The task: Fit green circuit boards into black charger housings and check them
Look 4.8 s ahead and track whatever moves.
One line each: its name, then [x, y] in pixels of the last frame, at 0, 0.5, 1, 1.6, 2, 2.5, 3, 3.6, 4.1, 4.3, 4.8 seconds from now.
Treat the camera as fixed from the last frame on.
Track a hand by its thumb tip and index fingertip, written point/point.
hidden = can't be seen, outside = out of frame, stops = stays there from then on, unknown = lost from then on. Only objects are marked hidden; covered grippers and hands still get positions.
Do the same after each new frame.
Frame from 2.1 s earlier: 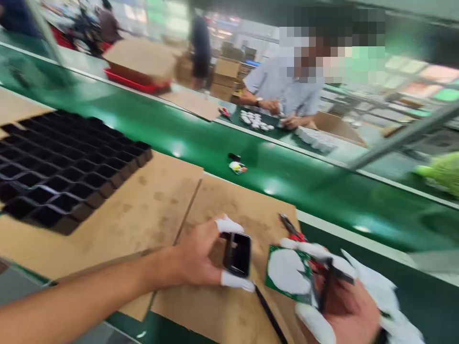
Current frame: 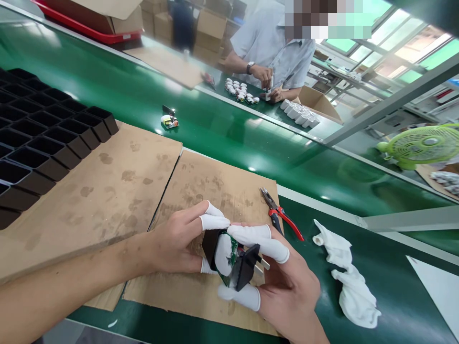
black charger housing: [211, 247] [212, 247] [217, 246] [215, 242] [216, 234] [208, 217] [315, 291] hidden hidden hidden outside
green circuit board with black plug cap: [230, 258] [225, 252] [224, 244] [223, 243] [222, 232] [217, 210] [331, 229] hidden hidden hidden [130, 288]
left hand: [226, 268]/[237, 229] [221, 262]/[231, 232] [230, 271]/[228, 227] [221, 253]/[224, 226] [226, 251]/[220, 216] [223, 234]/[209, 204] [261, 332]/[227, 269] unknown
right hand: [213, 291]/[237, 228] [208, 269]/[223, 228] [228, 253]/[231, 223] [211, 256]/[224, 218] [223, 258]/[234, 249] [212, 248]/[212, 230] outside/[342, 258] unknown

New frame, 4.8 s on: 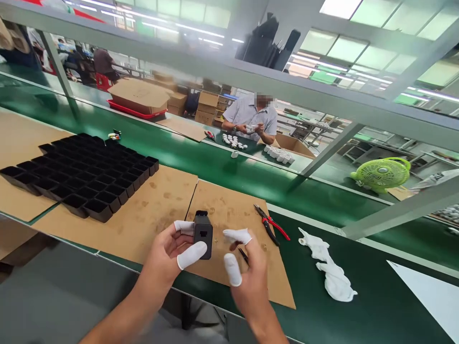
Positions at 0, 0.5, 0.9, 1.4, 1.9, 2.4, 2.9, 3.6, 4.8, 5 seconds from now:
black charger housing: [203, 236] [231, 223] [246, 220] [238, 220] [236, 224] [239, 227] [237, 225] stops
green circuit board with black plug cap: [202, 214] [232, 205] [248, 206] [237, 208] [233, 212] [235, 212] [232, 210] [231, 208] [236, 210] [236, 210]
black tweezers: [244, 255] [244, 255] [244, 255] [252, 249] [268, 245] [264, 247] [256, 247] [252, 247] [261, 244] [258, 244]
left hand: [212, 248]/[199, 230] [239, 227]/[225, 218] [255, 222]/[241, 216] [248, 225]/[233, 218] [244, 229]/[230, 222] [246, 235]/[233, 224] [244, 235]/[232, 223] [238, 230]/[233, 221] stops
right hand: [225, 247]/[224, 236] [261, 221]/[261, 222] [258, 228]/[258, 231] [250, 243]/[256, 250] [263, 233]/[258, 230] [262, 233]/[255, 234] [258, 233]/[253, 239] [250, 233]/[247, 238] [260, 233]/[255, 232] [259, 234]/[252, 234]

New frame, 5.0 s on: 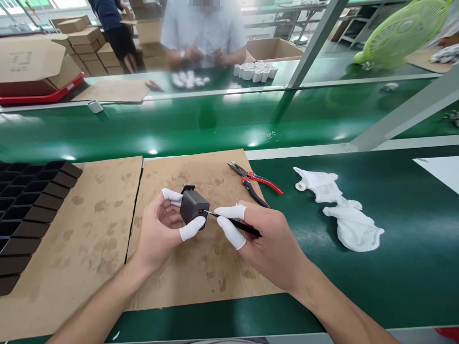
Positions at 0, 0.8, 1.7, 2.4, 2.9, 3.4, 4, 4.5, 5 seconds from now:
black charger housing: [194, 208] [197, 214] [192, 215] [186, 205] [189, 206] [185, 204] [181, 213] [180, 212] [184, 215]
green circuit board with black plug cap: [188, 189] [183, 193] [178, 194] [184, 183] [187, 186] [176, 184] [183, 206] [184, 204] [193, 209]
black tweezers: [235, 224] [227, 227] [225, 231] [232, 221] [236, 222] [236, 215] [234, 209] [234, 205] [234, 205]
left hand: [200, 220]/[186, 203] [203, 220]/[187, 210] [197, 221]/[179, 210] [195, 218]/[175, 197] [199, 216]/[180, 199] [193, 209]/[179, 197] [195, 226]/[174, 197] [193, 229]/[181, 208] [196, 229]/[191, 207]
right hand: [226, 217]/[215, 223] [218, 221]/[224, 236] [214, 223]/[226, 240] [223, 214]/[213, 218] [226, 212]/[212, 209] [229, 205]/[224, 197] [230, 195]/[263, 213] [242, 184]/[252, 188] [246, 190]/[258, 184]

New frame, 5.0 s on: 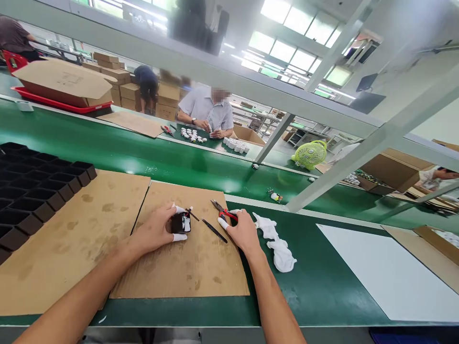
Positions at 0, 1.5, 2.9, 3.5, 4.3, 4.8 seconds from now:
black charger housing: [179, 224] [183, 218] [197, 237] [197, 237] [191, 227] [191, 227]
green circuit board with black plug cap: [186, 221] [187, 217] [202, 234] [201, 234] [194, 225] [194, 225]
red and black pliers: [227, 214] [219, 234] [224, 210] stops
left hand: [187, 235]/[185, 220] [186, 224]/[191, 206] [199, 244]/[204, 224] [196, 242]/[203, 222] [184, 233]/[196, 215] [183, 234]/[196, 216]
right hand: [220, 218]/[228, 216] [219, 246]/[217, 233] [210, 232]/[209, 226] [210, 230]/[207, 227] [204, 227]/[196, 222] [205, 226]/[198, 220]

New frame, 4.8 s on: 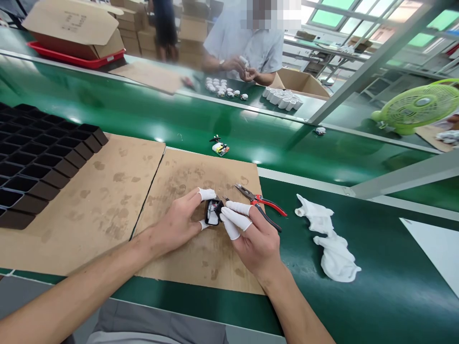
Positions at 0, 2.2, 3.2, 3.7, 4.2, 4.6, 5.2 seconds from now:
black charger housing: [212, 212] [229, 205] [219, 206] [217, 206] [205, 192] [200, 192] [198, 191]
green circuit board with black plug cap: [214, 211] [231, 188] [221, 191] [221, 191] [204, 179] [199, 176] [194, 178]
black tweezers: [227, 200] [227, 200] [227, 200] [227, 200] [227, 200] [242, 205] [241, 204]
left hand: [202, 218]/[218, 199] [223, 232]/[222, 198] [226, 227]/[215, 201] [220, 212]/[214, 202] [210, 202]/[202, 191] [214, 208]/[197, 188] [211, 204]/[193, 189]

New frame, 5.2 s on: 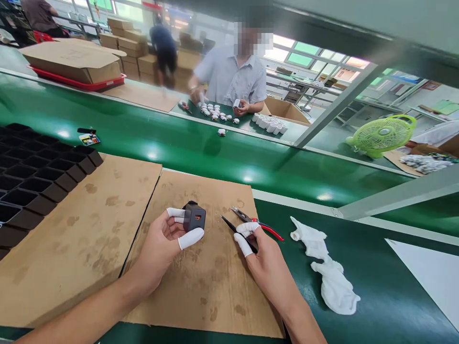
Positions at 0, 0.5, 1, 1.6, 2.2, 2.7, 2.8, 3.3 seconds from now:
black charger housing: [194, 219] [201, 233] [202, 236] [201, 235] [204, 236] [202, 233] [202, 233] [206, 237]
green circuit board with black plug cap: [191, 204] [196, 215] [197, 217] [194, 214] [201, 215] [196, 216] [196, 216] [201, 221]
black tweezers: [239, 234] [258, 233] [259, 237] [250, 252] [243, 251] [243, 254] stops
left hand: [208, 234]/[189, 216] [212, 247]/[192, 231] [215, 247]/[193, 232] [215, 250]/[194, 233] [212, 227]/[192, 226] [211, 230]/[199, 222] [211, 230]/[200, 224] [215, 236]/[202, 228]
right hand: [238, 235]/[235, 231] [238, 245]/[227, 241] [238, 246]/[230, 245] [224, 249]/[222, 258] [221, 248]/[218, 264] [227, 251]/[220, 262] [227, 250]/[220, 260] [225, 250]/[223, 268]

